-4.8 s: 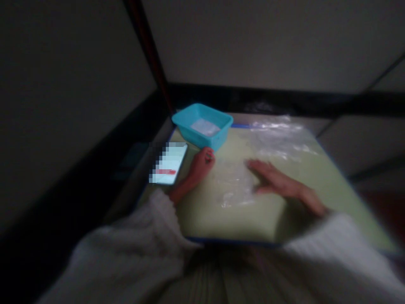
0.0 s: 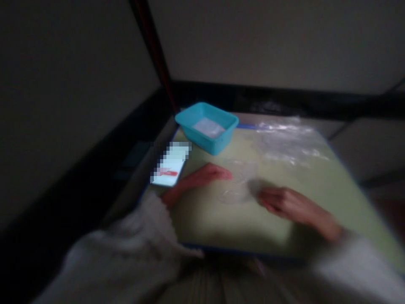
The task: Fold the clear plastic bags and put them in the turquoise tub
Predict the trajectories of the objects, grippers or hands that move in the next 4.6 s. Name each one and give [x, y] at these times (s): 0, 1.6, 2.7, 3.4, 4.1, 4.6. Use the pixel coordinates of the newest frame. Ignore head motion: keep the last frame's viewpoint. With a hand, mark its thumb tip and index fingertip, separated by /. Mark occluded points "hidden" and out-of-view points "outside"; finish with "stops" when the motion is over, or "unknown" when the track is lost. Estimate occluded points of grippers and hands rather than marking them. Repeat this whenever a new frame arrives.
clear plastic bag: [239, 181] [238, 180] [240, 172] [240, 170] [241, 176] [241, 176]
right hand: [264, 204]/[259, 207] [264, 195]/[251, 192] [259, 172]/[264, 182] [257, 165]/[263, 176] [257, 175]/[257, 171] [258, 175]/[257, 168]

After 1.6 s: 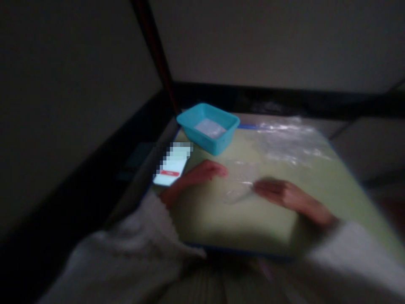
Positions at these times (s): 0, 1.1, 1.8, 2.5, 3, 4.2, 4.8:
clear plastic bag: [239, 180] [241, 172] [242, 170] [242, 176] stops
left hand: [221, 172]/[225, 173] [219, 166]/[220, 173] [219, 171]/[220, 171] [219, 181]/[220, 177] [221, 172]/[223, 172] [225, 170]/[228, 172] [242, 187]/[244, 170]
right hand: [266, 195]/[252, 191] [260, 172]/[265, 182] [259, 165]/[264, 176] [258, 174]/[258, 171] [259, 175]/[258, 168] [260, 169]/[259, 163] [262, 169]/[259, 162]

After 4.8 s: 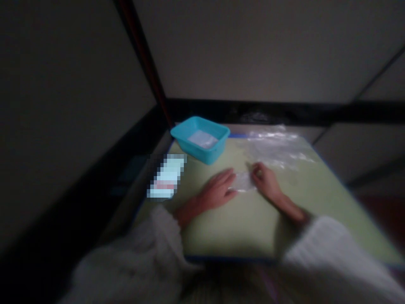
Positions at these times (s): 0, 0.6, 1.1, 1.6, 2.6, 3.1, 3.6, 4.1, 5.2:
clear plastic bag: [238, 182] [240, 182] [238, 183] [238, 181] [234, 190] [235, 191] [235, 188] stops
left hand: [237, 193]/[238, 177] [237, 197]/[237, 176] [241, 197]/[238, 176] [236, 194]/[234, 174] [208, 178]/[215, 164] [234, 202]/[227, 179] [235, 202]/[229, 177] [236, 217]/[249, 197] unknown
right hand: [254, 175]/[252, 169] [254, 175]/[250, 168] [240, 190]/[240, 174] [242, 192]/[243, 172] [250, 191]/[253, 195] [253, 189]/[256, 195] [252, 192]/[255, 200] [260, 203]/[257, 211] [259, 207]/[258, 216]

